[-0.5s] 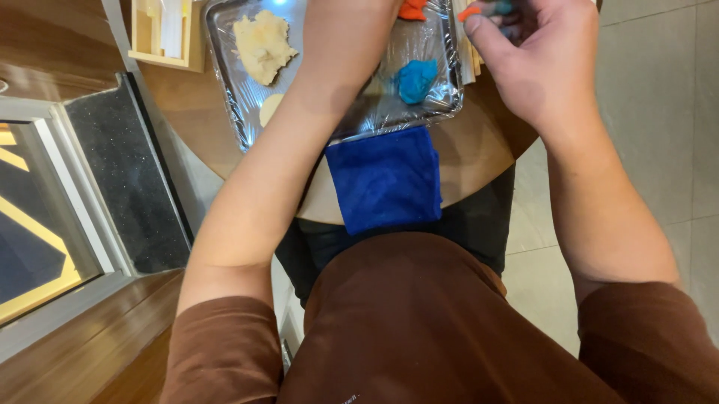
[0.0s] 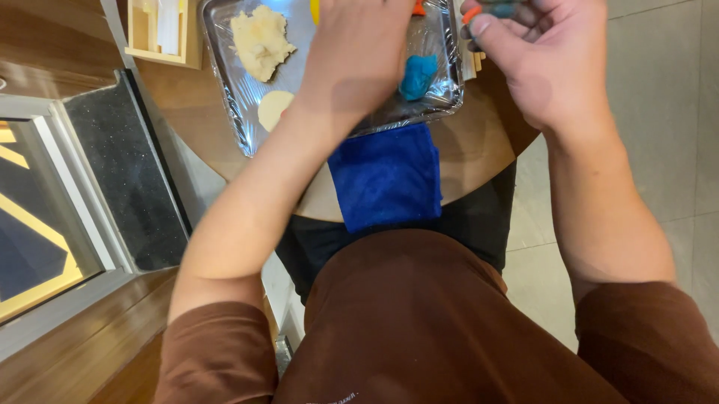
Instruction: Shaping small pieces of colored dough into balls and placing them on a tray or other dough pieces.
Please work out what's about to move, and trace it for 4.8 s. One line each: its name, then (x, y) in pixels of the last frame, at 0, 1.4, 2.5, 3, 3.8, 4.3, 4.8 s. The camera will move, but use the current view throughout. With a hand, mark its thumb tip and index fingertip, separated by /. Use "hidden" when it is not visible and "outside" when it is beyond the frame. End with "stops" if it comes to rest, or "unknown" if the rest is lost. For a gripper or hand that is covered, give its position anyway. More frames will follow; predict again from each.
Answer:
small orange dough piece: (472, 15) outside (369, 47) (345, 60) (361, 78) (363, 109) hidden
right hand: (473, 20)/outside outside (413, 22)/outside outside (375, 90)/(365, 69) (371, 125)/(354, 80) (353, 201)/(329, 138)

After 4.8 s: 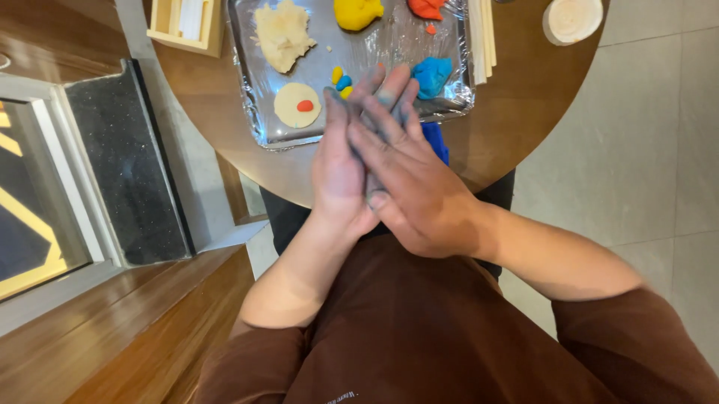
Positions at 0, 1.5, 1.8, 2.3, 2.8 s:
small orange dough piece: hidden (367, 153) (364, 157) (356, 165) hidden
left hand: (329, 96)/(385, 68) (315, 90)/(384, 48) (284, 98)/(345, 41) (312, 87)/(409, 54) (342, 93)/(431, 72)
right hand: (373, 189)/(354, 126) (414, 203)/(377, 75) (330, 252)/(313, 128) (391, 245)/(358, 148) (396, 246)/(376, 172)

